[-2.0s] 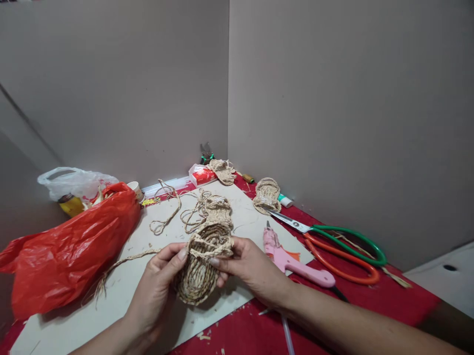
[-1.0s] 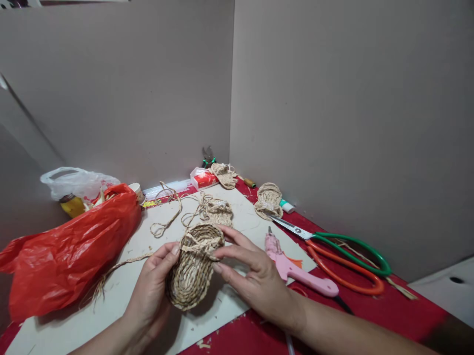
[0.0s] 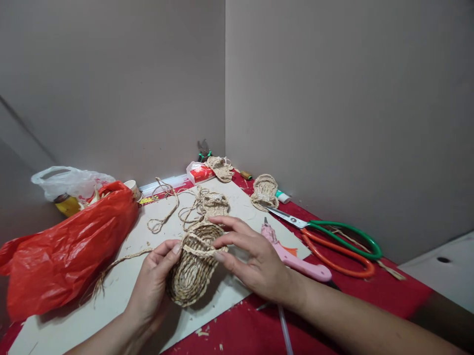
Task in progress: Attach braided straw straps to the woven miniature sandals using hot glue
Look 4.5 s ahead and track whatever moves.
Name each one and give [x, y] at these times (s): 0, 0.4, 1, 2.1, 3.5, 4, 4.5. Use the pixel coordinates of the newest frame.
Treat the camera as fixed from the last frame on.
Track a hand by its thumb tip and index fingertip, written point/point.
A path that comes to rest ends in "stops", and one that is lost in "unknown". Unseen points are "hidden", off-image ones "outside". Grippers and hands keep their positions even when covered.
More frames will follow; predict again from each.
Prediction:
woven straw sandal with crossed braided straps: [196, 264] [194, 262] [192, 259] [205, 267] [194, 252] [191, 258] [194, 260]
pink hot glue gun: [287, 256] [287, 256] [287, 256] [287, 256] [321, 241] [250, 257] [240, 258]
left hand: [185, 247]/[186, 247] [185, 248]/[186, 246] [181, 246]/[180, 245] [188, 256]/[189, 258] [180, 243]/[184, 242] [185, 246]/[186, 250] [187, 246]/[187, 253]
right hand: [217, 255]/[214, 253] [217, 252]/[208, 256] [211, 261]/[212, 207] [203, 269]/[193, 254] [324, 249]/[305, 239] [235, 272]/[239, 280] [226, 266]/[235, 272]

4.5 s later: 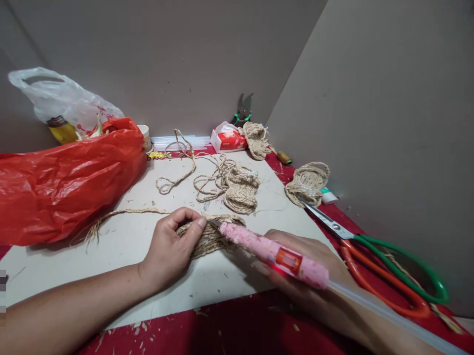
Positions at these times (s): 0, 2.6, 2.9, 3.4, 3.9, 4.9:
woven straw sandal with crossed braided straps: [210, 238] [213, 236] [207, 232] [219, 259] [238, 274] [241, 269]
pink hot glue gun: [274, 254] hidden [295, 240] [308, 250] stops
left hand: [204, 220]/[202, 227] [202, 223]/[201, 228] [193, 209]/[190, 211] [194, 228]/[188, 230] [215, 239]/[207, 244] [215, 235]/[205, 239]

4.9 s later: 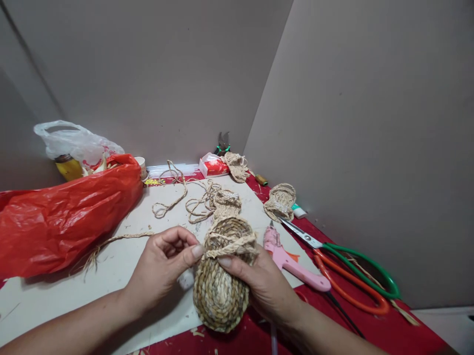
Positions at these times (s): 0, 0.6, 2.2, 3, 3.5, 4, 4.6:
woven straw sandal with crossed braided straps: [224, 274] [230, 281] [227, 286] [228, 257] [217, 240] [220, 228] [212, 242]
left hand: [203, 248]/[196, 253] [207, 256]/[203, 263] [213, 274]/[213, 279] [215, 261]/[219, 273] [214, 254]/[218, 264] [206, 254]/[210, 254] [196, 256]/[194, 215]
right hand: [220, 256]/[211, 242] [223, 266]/[211, 250] [220, 273]/[208, 258] [224, 242]/[217, 233] [218, 251]/[203, 254] [230, 231]/[214, 227] [216, 244]/[204, 242]

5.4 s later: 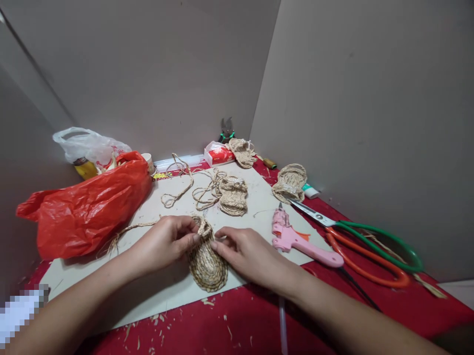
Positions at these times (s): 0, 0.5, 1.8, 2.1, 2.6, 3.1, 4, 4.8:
woven straw sandal with crossed braided straps: [207, 257] [210, 270] [210, 271] [210, 271] [205, 251] [201, 257] [202, 270] [203, 255]
left hand: [202, 238]/[198, 245] [208, 242]/[200, 251] [209, 248]/[201, 263] [207, 248]/[202, 260] [203, 230]/[197, 242] [200, 235]/[199, 242] [206, 244]/[203, 255] [225, 285]/[223, 266]
right hand: [215, 242]/[217, 245] [217, 252]/[206, 250] [214, 244]/[201, 242] [214, 246]/[199, 234] [231, 229]/[221, 216] [246, 250]/[250, 264] [220, 250]/[214, 250] [222, 246]/[225, 254]

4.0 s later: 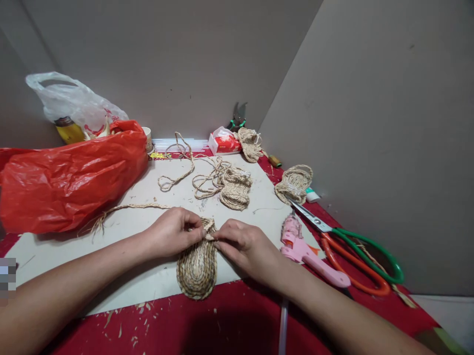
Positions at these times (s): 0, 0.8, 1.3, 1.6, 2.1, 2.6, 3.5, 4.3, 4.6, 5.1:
woven straw sandal with crossed braided straps: [197, 261] [200, 243] [201, 243] [201, 245] [203, 243] [205, 241] [203, 242] [218, 257] [209, 256] [210, 262]
left hand: [204, 235]/[200, 245] [218, 277]/[217, 258] [216, 274]/[217, 258] [212, 274]/[216, 262] [215, 275]/[215, 260] [206, 273]/[214, 267] [205, 275]/[211, 269] [210, 230]/[210, 231] [208, 219]/[207, 219] [206, 218]/[205, 224]
right hand: [218, 242]/[211, 241] [220, 239]/[222, 246] [219, 244]/[223, 254] [218, 246]/[223, 259] [228, 246]/[223, 252] [227, 253]/[217, 257] [222, 248]/[216, 253] [234, 239]/[232, 250] [234, 226]/[236, 234] [223, 242]/[210, 240]

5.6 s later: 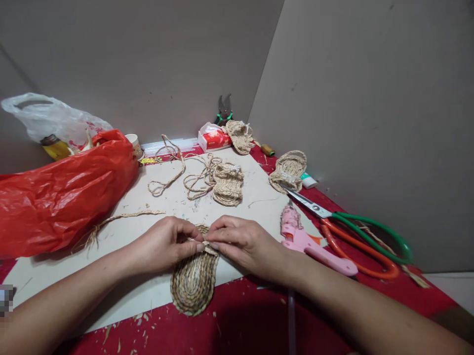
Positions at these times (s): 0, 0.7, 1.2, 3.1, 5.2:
woven straw sandal with crossed braided straps: [194, 272] [193, 246] [191, 252] [194, 246] [194, 246]
left hand: [205, 246]/[204, 254] [194, 221]/[191, 225] [194, 224]/[191, 231] unknown
right hand: [213, 244]/[200, 244] [238, 213]/[227, 206] [231, 224]/[220, 214] [224, 267]/[251, 273] unknown

